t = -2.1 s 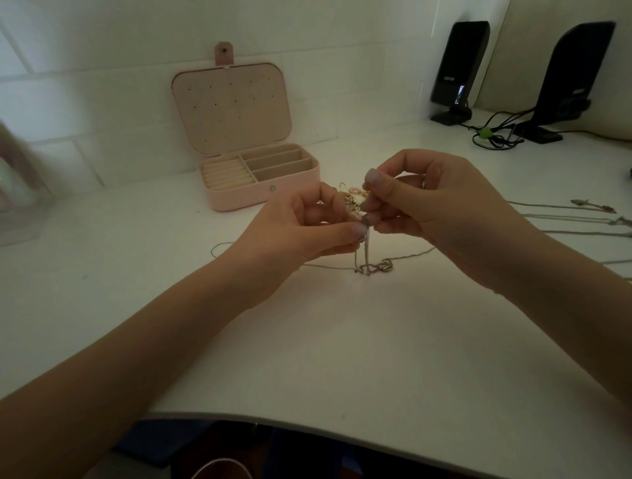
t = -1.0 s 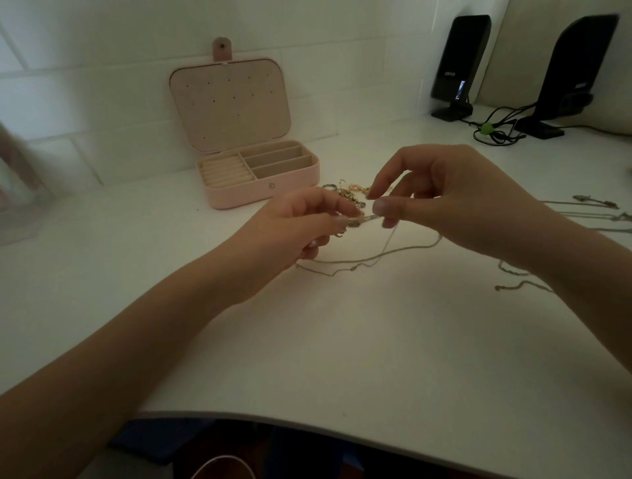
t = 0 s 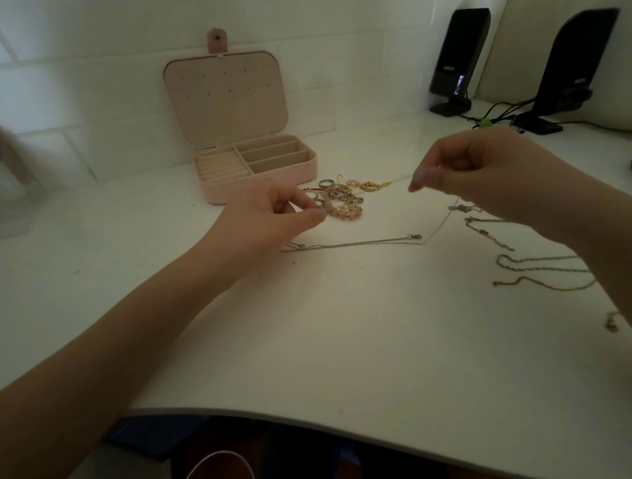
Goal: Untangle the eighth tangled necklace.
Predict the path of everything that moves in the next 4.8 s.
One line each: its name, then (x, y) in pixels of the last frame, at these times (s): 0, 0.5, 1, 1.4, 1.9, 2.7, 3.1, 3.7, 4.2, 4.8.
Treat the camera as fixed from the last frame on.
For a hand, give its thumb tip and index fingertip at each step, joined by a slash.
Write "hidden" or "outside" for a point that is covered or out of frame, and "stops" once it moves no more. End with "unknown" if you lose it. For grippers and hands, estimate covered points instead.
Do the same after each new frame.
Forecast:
thin silver necklace with round pendant: (351, 198) (388, 166) (348, 148) (384, 209) (388, 189) (353, 226) (318, 190) (312, 224) (328, 231) (356, 227)
silver link necklace with heart pendant: (336, 202) (364, 184) (328, 173) (400, 220) (390, 218) (373, 255) (269, 266) (301, 254) (318, 266) (342, 253)
left hand: (325, 209)/(319, 215) (309, 204)/(315, 224) (210, 181)/(188, 223) (194, 273)/(181, 282) (179, 240)/(192, 242) (348, 224)/(356, 227) (312, 192)/(320, 210) (322, 201)/(326, 222) (346, 204)/(345, 221) (335, 229)/(342, 209)
right hand: (408, 172)/(408, 188) (506, 66)/(502, 84) (481, 99)/(467, 114) (477, 98)/(464, 122) (506, 69)/(473, 76) (433, 117)/(395, 120) (422, 129)/(418, 131) (375, 171)/(365, 180) (324, 222)/(337, 220) (359, 198)/(361, 208)

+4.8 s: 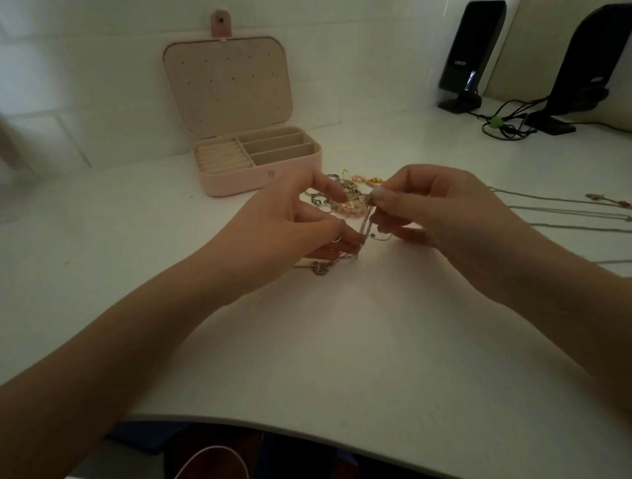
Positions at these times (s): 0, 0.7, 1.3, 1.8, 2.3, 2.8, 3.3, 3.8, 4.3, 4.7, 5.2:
thin silver necklace with round pendant: (363, 225) (352, 229) (345, 224) (349, 223) (354, 220) (345, 234) (342, 218) (342, 221) (340, 220) (337, 219) (337, 211)
silver link necklace with heart pendant: (348, 252) (338, 250) (334, 252) (344, 240) (339, 262) (331, 264) (329, 259) (328, 214) (328, 206) (324, 207) (332, 182)
left hand: (341, 226)/(349, 206) (356, 212)/(356, 212) (339, 201)/(334, 214) (344, 209)/(341, 224) (352, 223)/(346, 228) (348, 222)/(340, 225) (336, 222)/(332, 228) (343, 201)/(336, 202) (316, 201)/(335, 199) (309, 194)/(331, 201) (315, 178)/(333, 180)
right hand: (367, 194)/(369, 205) (350, 213)/(355, 227) (351, 213)/(356, 227) (352, 216)/(352, 222) (351, 214)/(350, 223) (337, 217)/(338, 219) (350, 207)/(359, 226) (342, 202)/(353, 221) (348, 212)/(373, 230) (348, 203)/(352, 223) (366, 185)/(368, 200)

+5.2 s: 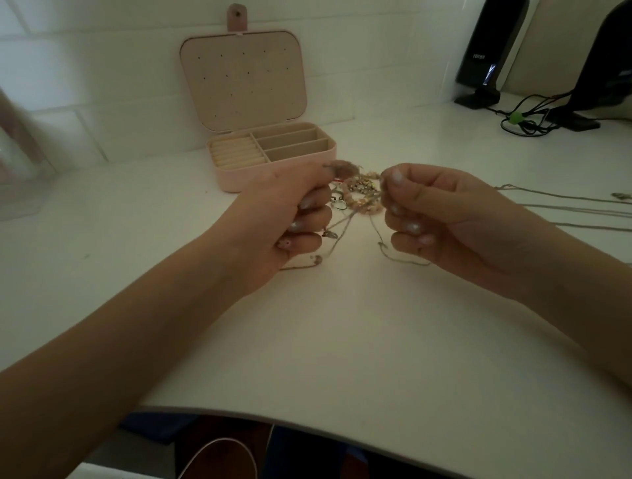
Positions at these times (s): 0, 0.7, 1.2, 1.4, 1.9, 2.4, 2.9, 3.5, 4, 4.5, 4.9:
thin silver necklace with round pendant: (355, 207) (369, 209) (365, 220) (364, 218) (363, 213) (365, 203) (356, 206) (360, 210) (362, 215) stops
silver link necklace with heart pendant: (351, 178) (360, 162) (362, 164) (365, 166) (361, 175) (356, 175) (349, 178) (343, 228) (351, 235) (356, 237) (347, 253)
left hand: (333, 174)/(351, 177) (334, 154)/(327, 174) (342, 156)/(354, 167) (343, 165)/(355, 179) (340, 166)/(353, 181) (331, 158)/(340, 176) (337, 160)/(341, 175) (364, 198)/(369, 200) (362, 201)/(369, 204) (358, 200)/(365, 215) (361, 219)/(362, 220)
right hand: (386, 181)/(388, 197) (401, 170)/(401, 176) (385, 180)/(382, 189) (393, 172)/(391, 181) (401, 168)/(391, 183) (414, 151)/(436, 183) (394, 190)/(401, 182) (381, 184)/(366, 190) (363, 198)/(365, 202) (363, 198)/(367, 201) (373, 187)/(376, 196)

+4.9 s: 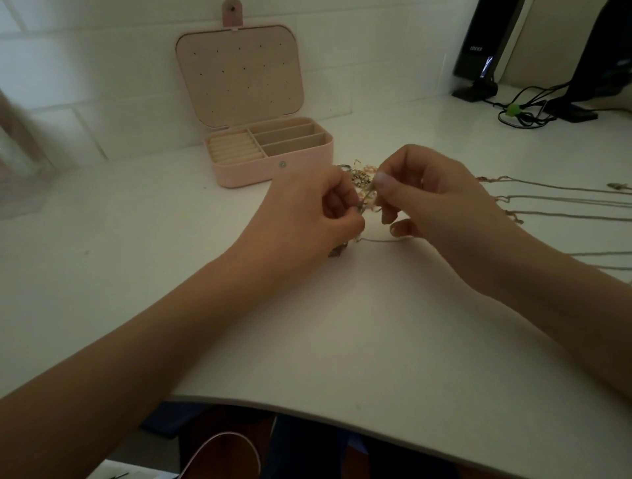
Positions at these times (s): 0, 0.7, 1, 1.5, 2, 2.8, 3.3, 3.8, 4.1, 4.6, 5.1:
thin silver necklace with round pendant: (362, 207) (362, 200) (357, 208) (362, 206) (370, 211) (363, 205) (367, 206) (362, 208) (361, 208) (358, 214) (329, 216)
silver link necklace with heart pendant: (344, 245) (339, 240) (340, 232) (359, 221) (367, 226) (351, 225) (354, 234) (343, 230) (344, 228) (353, 230) (322, 236)
left hand: (357, 212)/(358, 213) (362, 198)/(358, 204) (365, 193)/(361, 209) (364, 189)/(369, 208) (369, 197)/(371, 214) (361, 199)/(359, 201) (360, 209)/(359, 212) (368, 192)/(362, 201) (363, 189)/(363, 198) (349, 190)/(352, 199) (312, 171)/(319, 179)
right hand: (369, 179)/(371, 189) (363, 182)/(367, 188) (369, 184)/(384, 172) (365, 187)/(361, 192) (374, 196)/(373, 206) (367, 185)/(364, 188) (375, 179)/(374, 193) (377, 174)/(373, 173) (375, 190)/(367, 188) (379, 199)/(382, 200) (380, 180)/(381, 178)

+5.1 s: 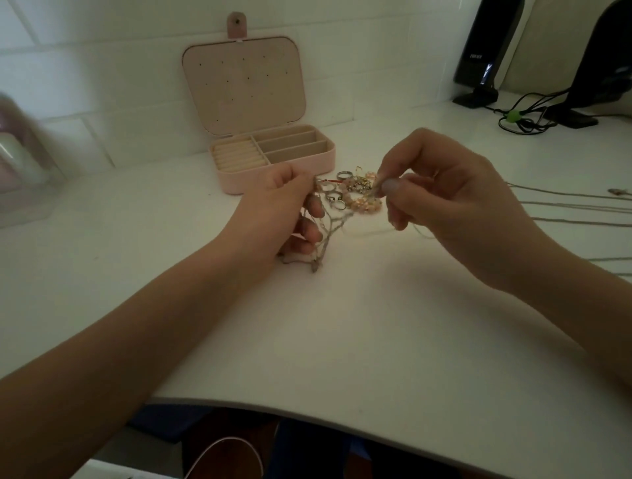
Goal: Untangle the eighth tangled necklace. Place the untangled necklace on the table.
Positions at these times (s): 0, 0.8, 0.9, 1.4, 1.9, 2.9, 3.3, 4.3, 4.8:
thin silver necklace with round pendant: (331, 222) (322, 196) (343, 206) (357, 203) (361, 168) (342, 149) (353, 157) (277, 244) (368, 247)
silver link necklace with heart pendant: (324, 242) (315, 234) (335, 252) (358, 252) (388, 229) (432, 243) (440, 208) (422, 211) (441, 243)
left hand: (314, 179)/(321, 186) (310, 143)/(320, 154) (345, 160)/(352, 172) (364, 180)/(360, 189) (352, 153)/(331, 181) (248, 136)/(291, 183) (291, 178)/(287, 242) (221, 141)/(250, 201) (365, 244)/(341, 228)
right hand: (380, 187)/(381, 186) (354, 198)/(358, 202) (350, 192)/(346, 184) (382, 168)/(386, 195) (384, 159)/(367, 163) (400, 164)/(367, 151) (424, 128)/(409, 110) (495, 87)/(451, 102) (461, 91)/(417, 132)

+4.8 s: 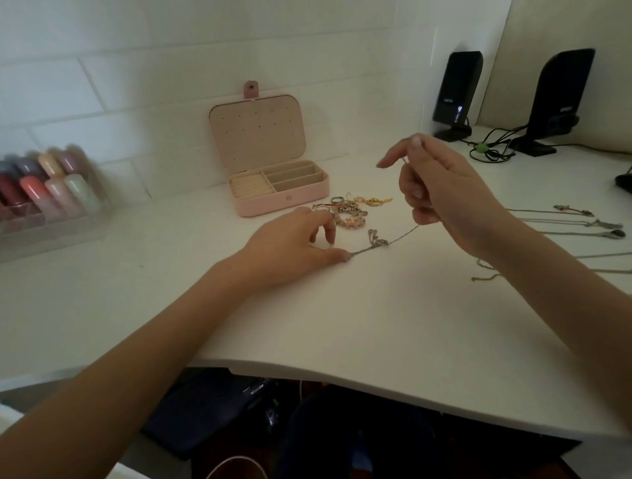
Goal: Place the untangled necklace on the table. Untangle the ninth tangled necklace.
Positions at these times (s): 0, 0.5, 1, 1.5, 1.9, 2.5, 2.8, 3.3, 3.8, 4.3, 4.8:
thin silver necklace with round pendant: (354, 254) (348, 258) (301, 263) (236, 274) (219, 260) (251, 229) (292, 214) (264, 225) (279, 240) (291, 237) (297, 240)
silver link necklace with heart pendant: (390, 240) (418, 241) (411, 246) (376, 250) (350, 249) stops
left hand: (350, 251)/(332, 240) (336, 252)/(321, 247) (290, 256)/(259, 261) (269, 265)/(213, 259) (279, 190)/(241, 211) (255, 147)/(229, 182) (215, 152)/(216, 186) (207, 176)/(200, 199) (250, 237)/(247, 252) (298, 190)/(312, 198) (303, 194)/(306, 209)
right hand: (407, 139)/(381, 166) (455, 115)/(420, 135) (447, 133)/(422, 154) (374, 251)/(388, 242) (324, 245)/(339, 230) (262, 245)/(261, 233) (295, 203)/(296, 208) (319, 212)/(319, 211) (335, 192)/(331, 183) (304, 193)/(304, 171) (302, 199)/(309, 185)

